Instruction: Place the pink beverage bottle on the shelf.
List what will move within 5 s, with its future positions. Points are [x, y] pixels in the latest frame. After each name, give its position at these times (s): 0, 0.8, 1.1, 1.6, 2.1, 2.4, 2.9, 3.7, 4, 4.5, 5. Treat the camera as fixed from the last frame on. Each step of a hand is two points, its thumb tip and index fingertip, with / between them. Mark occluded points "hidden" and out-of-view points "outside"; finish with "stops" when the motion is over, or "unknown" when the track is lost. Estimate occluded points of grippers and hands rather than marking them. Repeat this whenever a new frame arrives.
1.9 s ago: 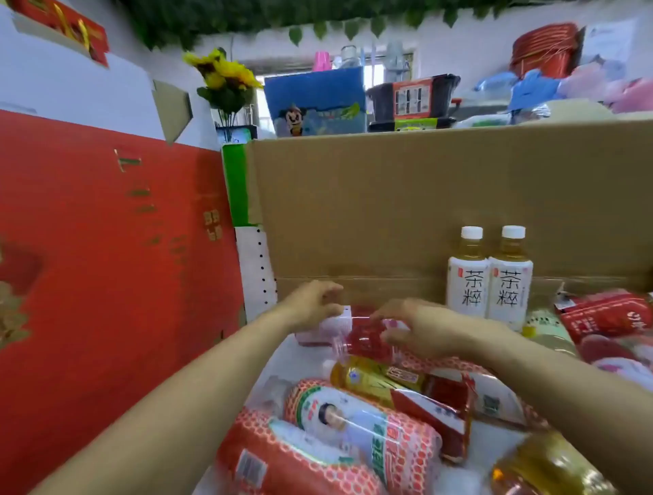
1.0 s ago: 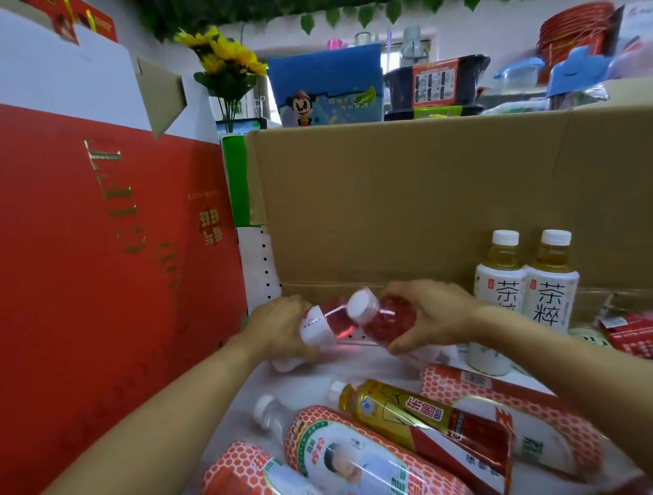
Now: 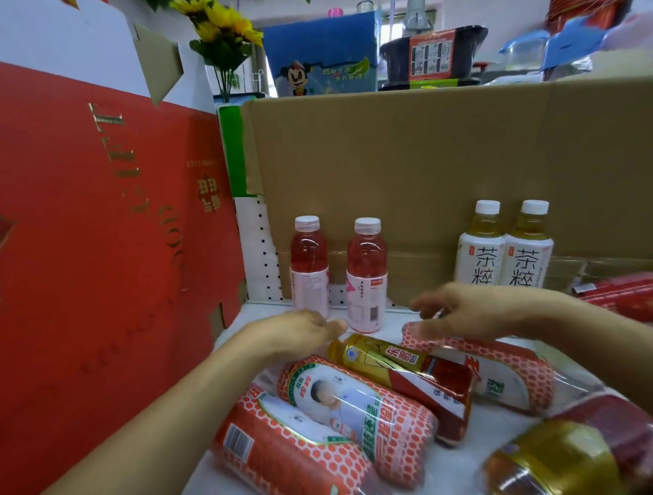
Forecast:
gold and red energy drink bottle: [403, 380] [370, 315] [351, 303] [350, 299] [347, 278] stops
pink patterned lychee soda bottle: [485, 367] [465, 355] [448, 325] [400, 287] [408, 266] stops
pink patterned lychee soda bottle: [352, 413] [352, 413] [352, 413] [352, 413] [352, 413] [362, 387] [379, 315] [360, 338] [364, 326] stops
pink patterned lychee soda bottle: [291, 449] [291, 449] [291, 449] [291, 449] [291, 449] [313, 448] [328, 443] [264, 331] stops
gold and red energy drink bottle: [571, 454] [571, 454] [571, 454] [571, 454] [571, 454] [571, 454] [571, 454] [571, 454] [571, 454] [561, 474] [508, 390]
left hand: [343, 318]/[325, 325] [385, 236]/[372, 246] [364, 241]/[360, 224] [350, 259]/[348, 229] [280, 393]/[266, 347] outside/[303, 389] [287, 474]/[325, 384] [294, 368]/[264, 323] [283, 396]/[236, 365] outside/[516, 459] [574, 368]/[535, 289]
right hand: [406, 329]/[401, 303] [519, 410]/[487, 323] [498, 346]/[488, 300] [393, 239]/[401, 224] [366, 331]/[385, 317] [336, 416]/[351, 369] [357, 358]/[373, 304] [339, 376]/[356, 323] [395, 413]/[379, 374] outside/[575, 414] outside

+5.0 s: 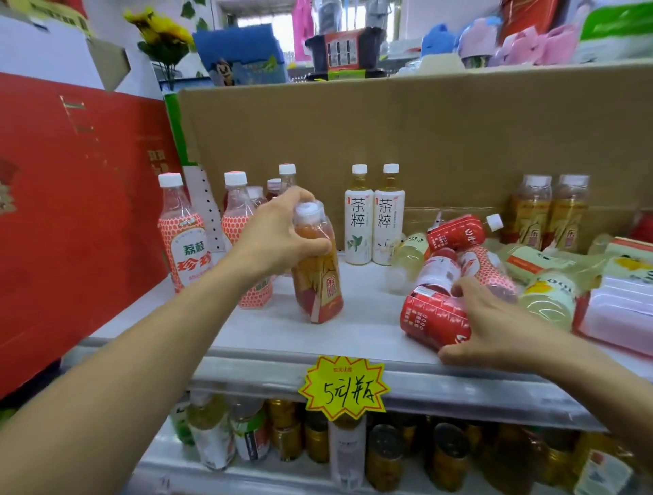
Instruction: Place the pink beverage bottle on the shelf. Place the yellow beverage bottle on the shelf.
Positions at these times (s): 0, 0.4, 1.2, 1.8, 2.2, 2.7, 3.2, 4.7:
gold and red energy drink bottle: [315, 265] [320, 251] [319, 237] stops
small red drink bottle: [437, 318] [417, 306] [308, 288] [299, 285] [296, 280] [293, 285] stops
pale yellow C100 bottle: [410, 257] [410, 257] [410, 249] [386, 246] [348, 260] stops
pink vitamin water bottle: [439, 274] [439, 274] [439, 274] [439, 274] [439, 274] [439, 283] [426, 282] [445, 221]
small red drink bottle: [459, 233] [459, 233] [459, 233] [459, 233] [459, 233] [459, 233] [433, 242] [440, 237]
pink patterned lychee soda bottle: [487, 270] [487, 270] [487, 270] [487, 270] [487, 270] [487, 270] [487, 270] [490, 284]
pale yellow C100 bottle: [548, 298] [548, 298] [548, 298] [548, 298] [548, 298] [548, 298] [548, 298] [556, 316]
left hand: [330, 242]/[318, 203] [331, 227]/[329, 190] [329, 298]/[301, 249] [320, 291]/[281, 246] [319, 284]/[279, 247] [470, 266]/[435, 254] [453, 272]/[427, 265] [518, 262]/[476, 265]
right hand: [435, 353]/[447, 292] [417, 337]/[421, 284] [398, 292]/[377, 267] [381, 205]/[386, 200] [356, 207]/[354, 205] [488, 287]/[473, 272] [462, 250]/[454, 237] [548, 296]/[521, 290]

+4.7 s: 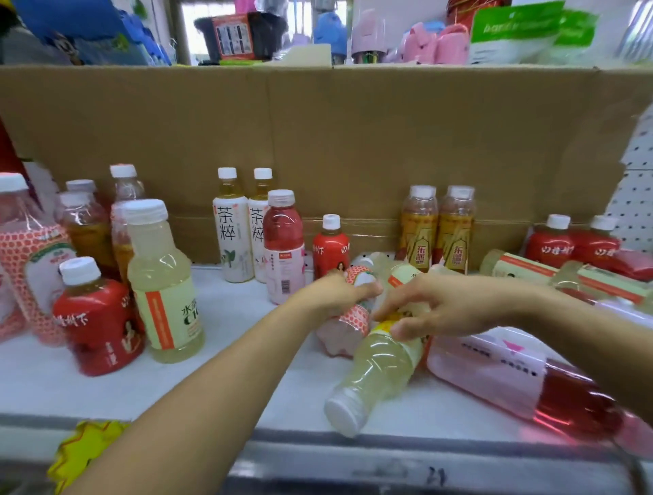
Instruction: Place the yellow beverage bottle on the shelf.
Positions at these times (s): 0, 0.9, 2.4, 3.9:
pink patterned lychee soda bottle: [350, 311] [275, 287] [261, 266] [261, 266]
pale yellow C100 bottle: [382, 362] [382, 324] [349, 249] [349, 249]
pink vitamin water bottle: [520, 378] [520, 378] [490, 351] [331, 289]
left hand: [382, 285]/[350, 286] [305, 308]/[264, 264] [506, 416]/[505, 316] [376, 315]/[311, 266]
right hand: [389, 333]/[368, 323] [386, 363]/[353, 306] [564, 416]/[534, 329] [396, 303]/[404, 260]

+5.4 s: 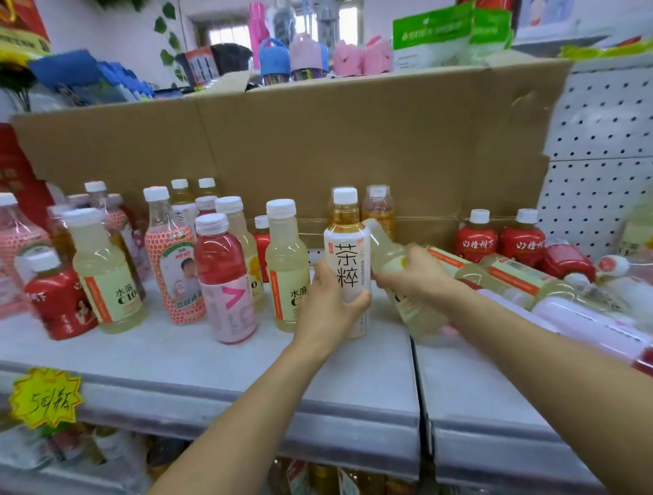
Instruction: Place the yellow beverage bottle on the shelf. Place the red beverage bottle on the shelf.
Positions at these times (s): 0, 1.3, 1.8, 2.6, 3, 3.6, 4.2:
white-label tea bottle: [347, 263] [334, 240] stops
pale yellow C100 bottle: [403, 281] [368, 271] stops
pink vitamin water bottle: [513, 308] [482, 313] [451, 285] [423, 262] [418, 256] stops
pink vitamin water bottle: [597, 334] [597, 334] [597, 334] [597, 334] [597, 334] outside [540, 291]
pale yellow C100 bottle: [451, 265] [451, 265] [454, 258] [461, 244] [439, 236] [448, 215] [448, 215]
pale yellow C100 bottle: [520, 279] [520, 279] [520, 279] [520, 279] [520, 279] [520, 279] [536, 297]
left hand: [369, 289]/[334, 257] [474, 325]/[450, 289] [484, 261]/[431, 242] [460, 266]/[413, 217] [447, 258]/[392, 214] [591, 366]/[630, 297] [544, 336]/[543, 278]
right hand: [375, 280]/[396, 260] [473, 339]/[504, 306] [492, 275]/[497, 293] [474, 225]/[493, 213] [435, 196]/[446, 192] [610, 291]/[584, 297] [577, 336]/[562, 278]

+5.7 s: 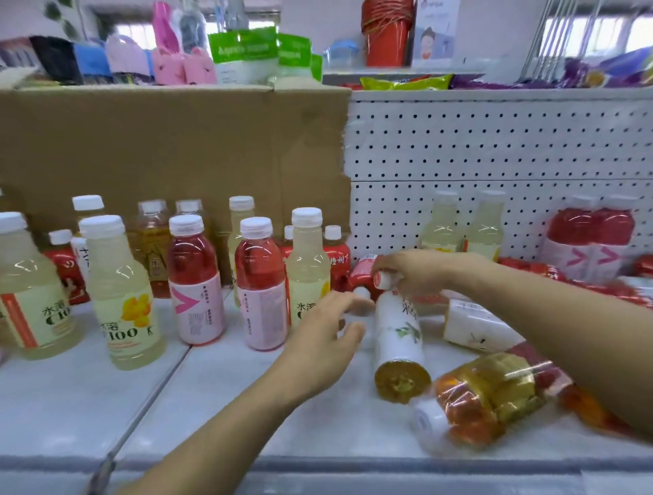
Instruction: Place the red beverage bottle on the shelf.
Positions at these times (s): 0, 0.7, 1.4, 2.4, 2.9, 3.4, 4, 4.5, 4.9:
small red drink bottle: [364, 276] [374, 273] [384, 269] [396, 272] [396, 272] [396, 272] [396, 272] hidden hidden
pink patterned lychee soda bottle: [434, 294] [455, 248] [459, 249] [495, 240] stops
white-label tea bottle: [398, 342] [398, 342] [398, 342] [376, 282] [374, 284] [375, 281] [398, 254] stops
white-label tea bottle: [482, 327] [482, 327] [482, 327] [489, 324] [489, 301] [451, 275] [460, 257] stops
gold and red energy drink bottle: [490, 396] [490, 396] [490, 396] [490, 396] [490, 396] [490, 396] [488, 382] [478, 330] [450, 323]
gold and red energy drink bottle: [597, 410] [597, 410] [597, 410] [597, 410] [597, 410] [597, 410] outside [648, 391] outside
left hand: [364, 318]/[375, 299] [376, 287]/[358, 284] [399, 246]/[385, 224] [402, 296]/[354, 255] [402, 297]/[355, 257] [399, 300]/[350, 256] [512, 449]/[467, 368] [528, 324]/[469, 253] [488, 282]/[437, 220]
right hand: [399, 286]/[372, 277] [464, 203]/[463, 186] [463, 209]/[461, 179] [544, 348]/[516, 317] [518, 286]/[497, 259] [443, 243]/[447, 227] [648, 406]/[606, 331] outside outside

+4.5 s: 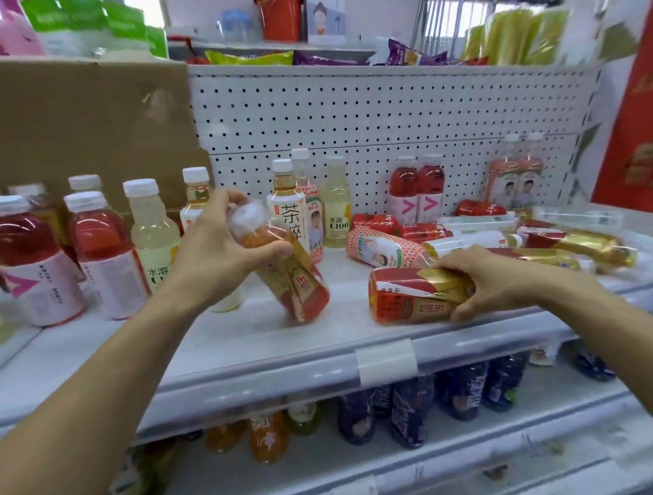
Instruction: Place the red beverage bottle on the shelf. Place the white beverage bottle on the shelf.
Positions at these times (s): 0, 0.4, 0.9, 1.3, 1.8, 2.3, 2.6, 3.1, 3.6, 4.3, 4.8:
gold and red energy drink bottle: [283, 263] [269, 263] stops
gold and red energy drink bottle: [428, 294] [428, 287] [345, 253] [336, 242] stops
pink patterned lychee soda bottle: [388, 250] [388, 250] [388, 250] [388, 250] [399, 243] [354, 199] [346, 207] [356, 205] [393, 190] stops
small red drink bottle: [375, 223] [375, 223] [375, 223] [375, 223] [375, 223] [379, 226] [382, 227] [393, 217] [410, 209] stops
small red drink bottle: [423, 233] [423, 233] [423, 233] [423, 233] [423, 233] [423, 233] [423, 233] [423, 233] [423, 233] [404, 248] [389, 240]
white-label tea bottle: [469, 245] [469, 245] [469, 245] [469, 245] [469, 245] [469, 245] [469, 245] [469, 245] [469, 245] [478, 249] [478, 215]
left hand: [293, 249]/[255, 201] [279, 224]/[235, 178] [370, 257]/[325, 223] [409, 258]/[413, 208] [423, 257]/[419, 231] [365, 169]/[352, 164] [349, 167]/[333, 167] [358, 171]/[334, 166] [447, 218]/[438, 211] [427, 251]/[397, 230] [408, 238]/[369, 224]
right hand: [449, 319]/[429, 279] [475, 311]/[458, 275] [395, 200]/[389, 183] [480, 245]/[467, 234] [440, 215]/[445, 224] [398, 226]/[399, 224] [404, 213]/[408, 217] [394, 200]/[399, 198] [438, 213]/[437, 219] [519, 255]/[484, 240] [496, 193]/[480, 187]

